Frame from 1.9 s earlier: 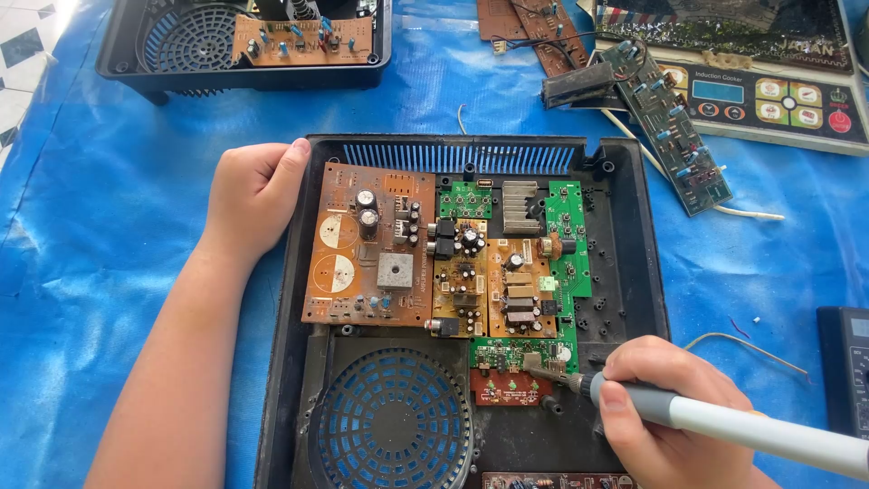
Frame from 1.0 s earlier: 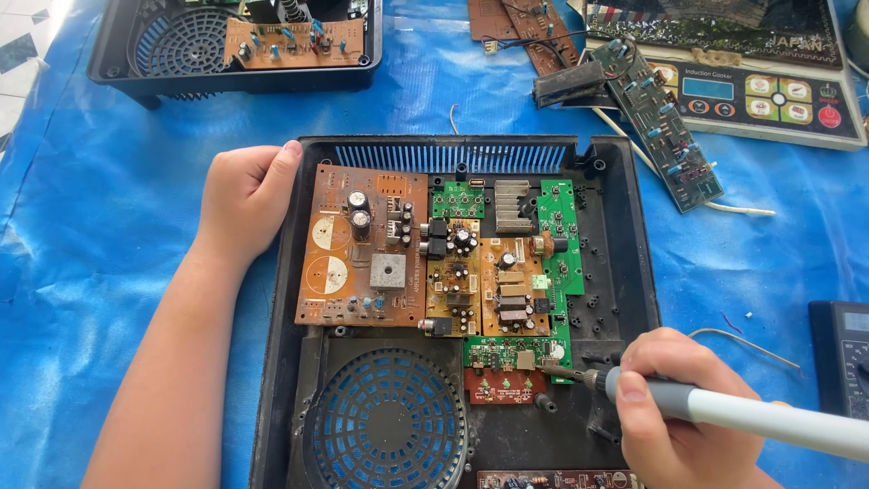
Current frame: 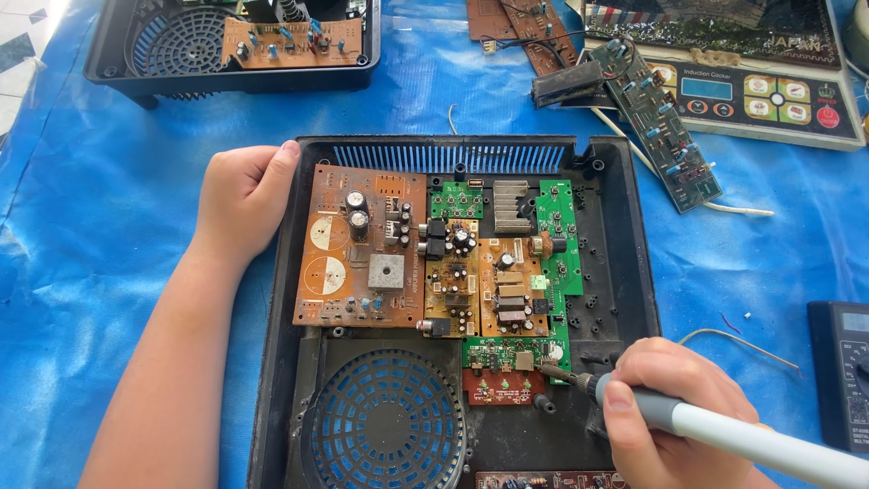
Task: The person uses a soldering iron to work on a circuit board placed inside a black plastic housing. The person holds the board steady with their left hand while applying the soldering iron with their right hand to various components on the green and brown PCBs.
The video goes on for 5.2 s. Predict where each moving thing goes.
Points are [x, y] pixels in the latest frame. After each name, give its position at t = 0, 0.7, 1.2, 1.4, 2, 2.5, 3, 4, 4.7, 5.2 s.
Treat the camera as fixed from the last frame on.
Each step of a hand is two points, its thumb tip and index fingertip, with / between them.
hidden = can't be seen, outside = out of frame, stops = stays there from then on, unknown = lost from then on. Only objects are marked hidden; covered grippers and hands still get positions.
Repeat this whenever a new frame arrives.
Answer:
white and grey soldering iron: [693, 422] [692, 420] [700, 419] [715, 411] [727, 331] [726, 331] [736, 336] [734, 338] [728, 339] [721, 337]
right hand: [614, 377]/[619, 381] [611, 378]/[619, 374] [620, 374]/[628, 370] [632, 368]/[638, 366] [647, 321]/[645, 327] [652, 320]/[649, 329] [659, 319]/[660, 327] [652, 320]/[656, 324] [648, 322]/[650, 326] [638, 320]/[642, 324]

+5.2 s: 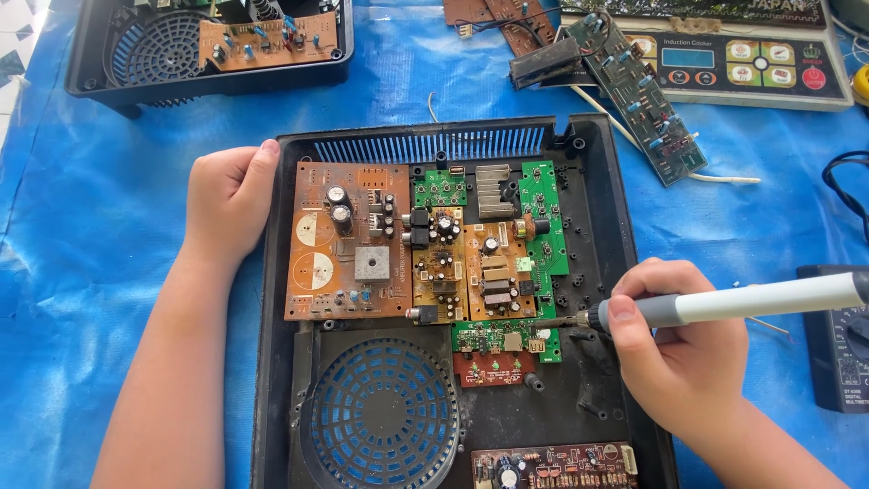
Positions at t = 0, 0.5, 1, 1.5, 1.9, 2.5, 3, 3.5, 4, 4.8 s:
white and grey soldering iron: [698, 307] [733, 318] [703, 304] [708, 306] [715, 309] [706, 310] [701, 307] [703, 311] [715, 318] [711, 316]
right hand: [618, 296]/[622, 300] [654, 305]/[659, 315] [633, 300]/[634, 310] stops

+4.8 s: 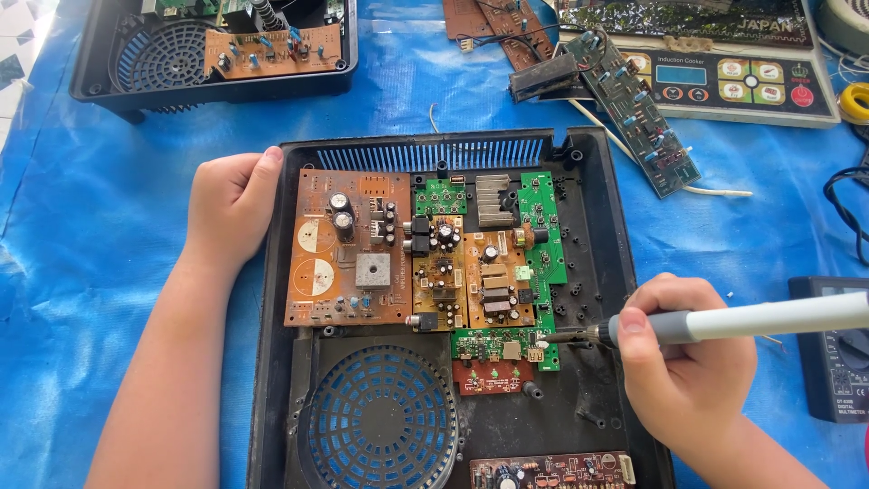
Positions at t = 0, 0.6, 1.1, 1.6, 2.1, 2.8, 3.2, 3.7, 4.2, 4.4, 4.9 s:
white and grey soldering iron: [707, 325] [702, 316] [701, 319] [693, 310] [692, 312] [694, 310] [694, 311] [709, 314] stops

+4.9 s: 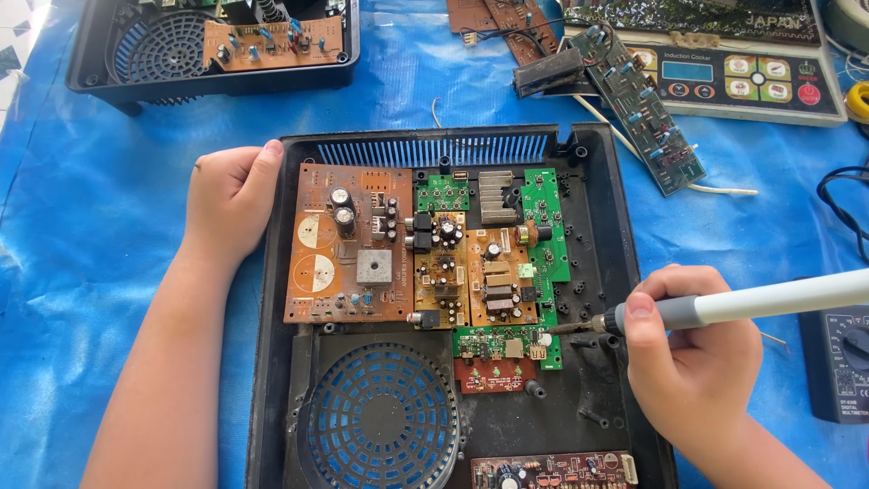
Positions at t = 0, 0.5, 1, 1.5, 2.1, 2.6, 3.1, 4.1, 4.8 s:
white and grey soldering iron: [716, 308] [707, 311] [705, 312] [703, 311] [706, 310] [704, 309] [700, 310] [694, 329] [667, 337]
right hand: [641, 298]/[641, 308] [631, 303]/[631, 308] [629, 303]/[632, 307] [629, 304]/[632, 308] [627, 300]/[630, 307] [626, 299]/[631, 308] [622, 303]/[628, 306] [609, 322]/[621, 324] [586, 339]/[591, 329]

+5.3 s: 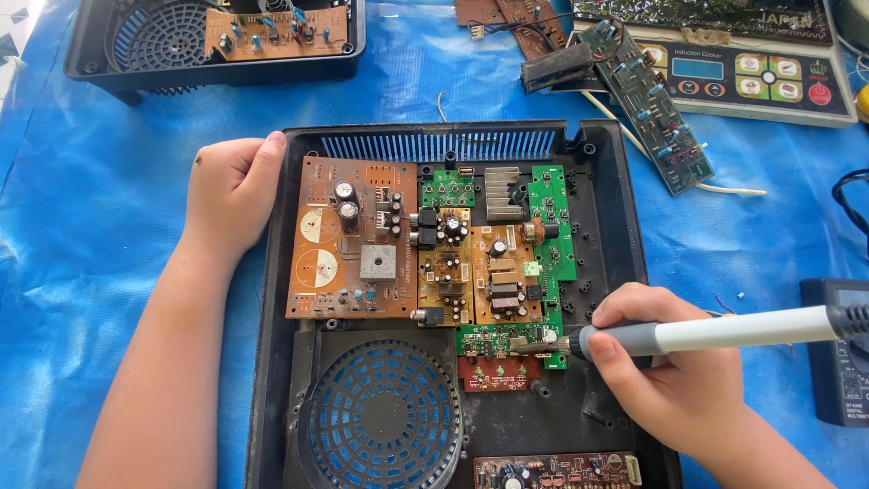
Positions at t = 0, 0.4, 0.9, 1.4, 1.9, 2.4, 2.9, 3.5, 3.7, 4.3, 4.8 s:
white and grey soldering iron: [678, 336] [676, 352] [666, 355] [667, 358] [661, 358] [658, 359] [661, 350] [672, 336] [667, 336] [668, 333] [672, 330]
right hand: [596, 337]/[601, 324] [595, 352]/[602, 351] [585, 360]/[592, 350] [583, 365]/[591, 354] [580, 365]/[587, 354] [578, 370]/[583, 355] [580, 360]/[586, 352] [594, 343]/[600, 351] [588, 344]/[595, 350] [591, 340]/[595, 344] [596, 336]/[599, 343]

